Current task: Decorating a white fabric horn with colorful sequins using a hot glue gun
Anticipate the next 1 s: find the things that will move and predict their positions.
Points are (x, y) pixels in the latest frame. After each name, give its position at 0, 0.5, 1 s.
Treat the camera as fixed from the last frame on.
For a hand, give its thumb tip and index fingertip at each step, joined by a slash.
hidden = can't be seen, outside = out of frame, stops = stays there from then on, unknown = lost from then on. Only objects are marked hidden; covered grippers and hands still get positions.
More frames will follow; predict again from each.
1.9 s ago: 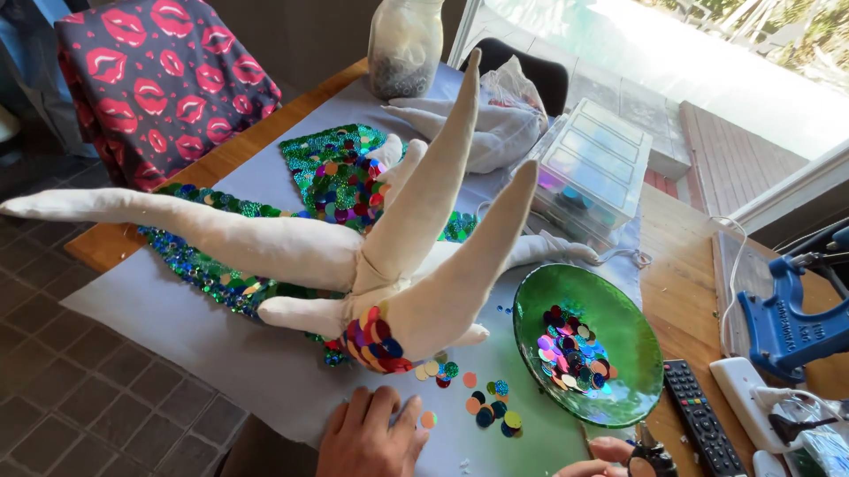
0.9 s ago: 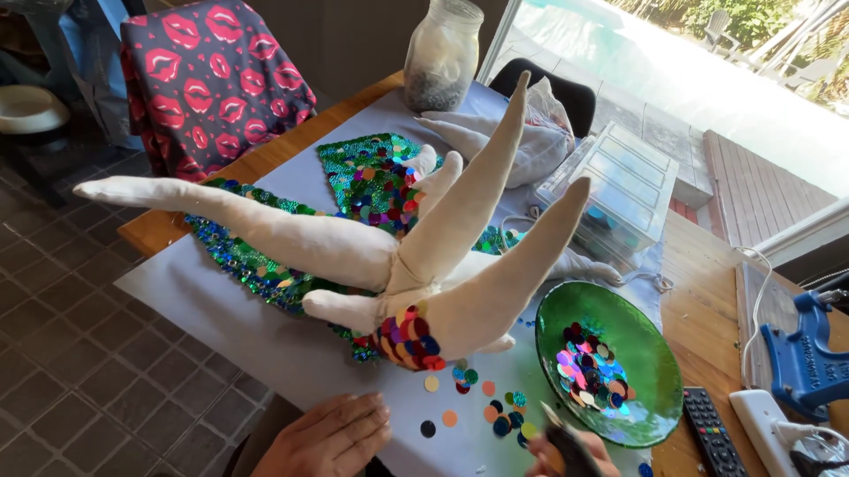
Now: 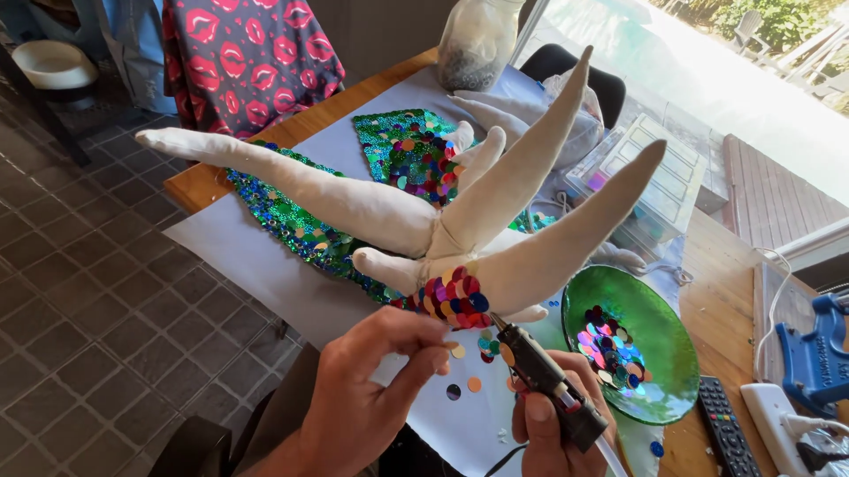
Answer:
black hot glue gun: (547, 382) (550, 381) (628, 409)
gold sequin: (442, 367) (452, 356) (488, 351)
left hand: (444, 350)/(441, 336) (454, 337)/(417, 340) (478, 349)/(418, 349)
right hand: (537, 386)/(514, 385) (536, 385)/(518, 384) (530, 378)/(576, 382)

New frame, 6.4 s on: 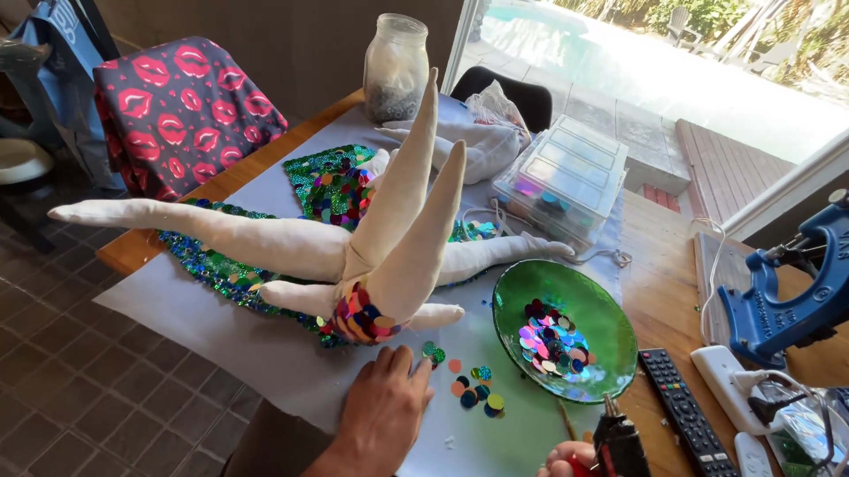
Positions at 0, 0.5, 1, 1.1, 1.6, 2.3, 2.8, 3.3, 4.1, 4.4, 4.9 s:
black hot glue gun: hidden hidden (510, 409) (487, 403) (457, 378) (487, 392) (496, 399) (495, 351) (488, 353) (499, 386) (468, 385)
red sequin: hidden hidden (432, 448) (432, 454) (409, 431) (370, 393) (394, 390) (399, 336) (393, 329) (399, 328) hidden
left hand: (431, 398)/(429, 366) (451, 433)/(449, 383) (434, 438)/(422, 436) (431, 445)/(420, 446) (378, 426)/(377, 423) (357, 400)/(325, 400) (375, 391)/(324, 407) (373, 335)/(339, 274) (386, 333)/(351, 262) (400, 335)/(360, 244) (446, 303)/(407, 210)

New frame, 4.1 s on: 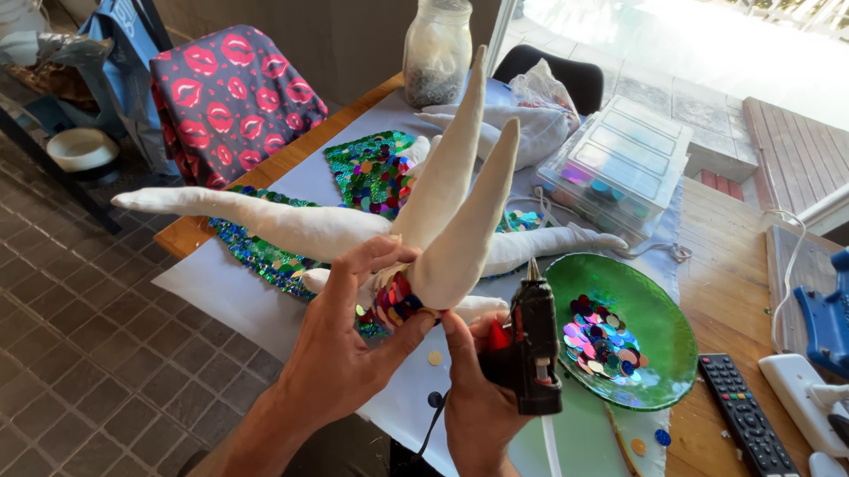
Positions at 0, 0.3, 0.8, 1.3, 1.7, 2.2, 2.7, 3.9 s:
black hot glue gun: (533, 344) (545, 380) (511, 375) (466, 336) (455, 327) (460, 327) (527, 347) (552, 396)
white fabric horned headpiece: (415, 246) (418, 248) (426, 244) (407, 245) (394, 241) (399, 241) (405, 242) (410, 242)
black sequin: (435, 399) (435, 399) (435, 399) (435, 399) (435, 399) (435, 399) (435, 399) (460, 416)
left hand: (429, 318)/(395, 244) (443, 321)/(405, 226) (494, 291)/(455, 190) (421, 209)/(408, 173) (391, 193)/(384, 161) (395, 198)/(386, 163) (416, 236)/(385, 160) (462, 435)/(468, 420)
right hand: (456, 318)/(486, 325) (514, 375)/(506, 363) (517, 392)/(477, 366) (472, 348)/(435, 353) (460, 336)/(434, 330) (460, 332)/(434, 347) (520, 355)/(511, 330) (474, 424)/(506, 376)

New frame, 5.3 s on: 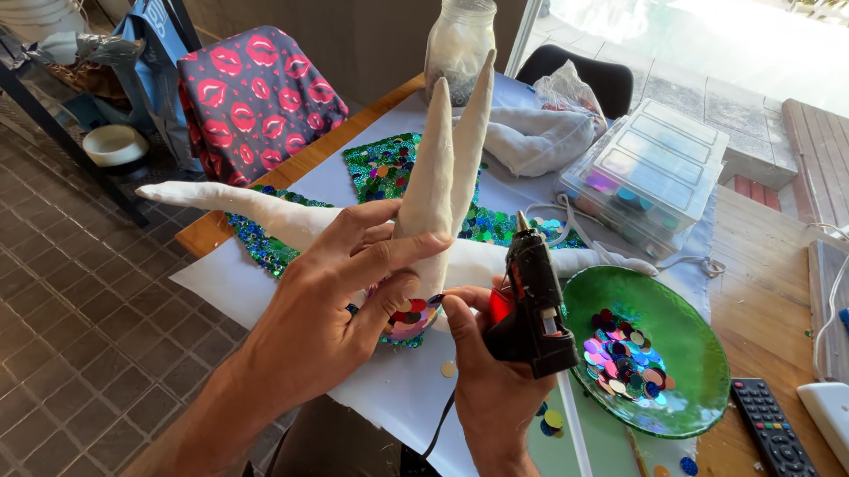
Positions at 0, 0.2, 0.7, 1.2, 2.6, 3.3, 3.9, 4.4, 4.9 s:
black hot glue gun: (533, 305) (523, 314) (545, 342) (504, 360) (674, 411) (630, 435) (573, 383) (534, 293) (524, 305)
gold sequin: (447, 368) (447, 368) (447, 368) (447, 368) (447, 368) (453, 367) (476, 373) (440, 311) (433, 313)
left hand: (408, 276)/(444, 243) (409, 278)/(443, 242) (409, 286)/(443, 252) (413, 281)/(420, 252) (454, 425)/(459, 413) (476, 419)/(472, 414) (470, 390)/(470, 385) (418, 303)/(453, 273) (419, 301)/(448, 269)
right hand: (450, 303)/(497, 281) (443, 307)/(480, 295) (478, 318)/(514, 311) (517, 378)/(475, 358) (624, 399)/(617, 379) (574, 410)/(583, 400) (494, 372)/(519, 365) (460, 302)/(491, 287) (448, 300)/(486, 286)

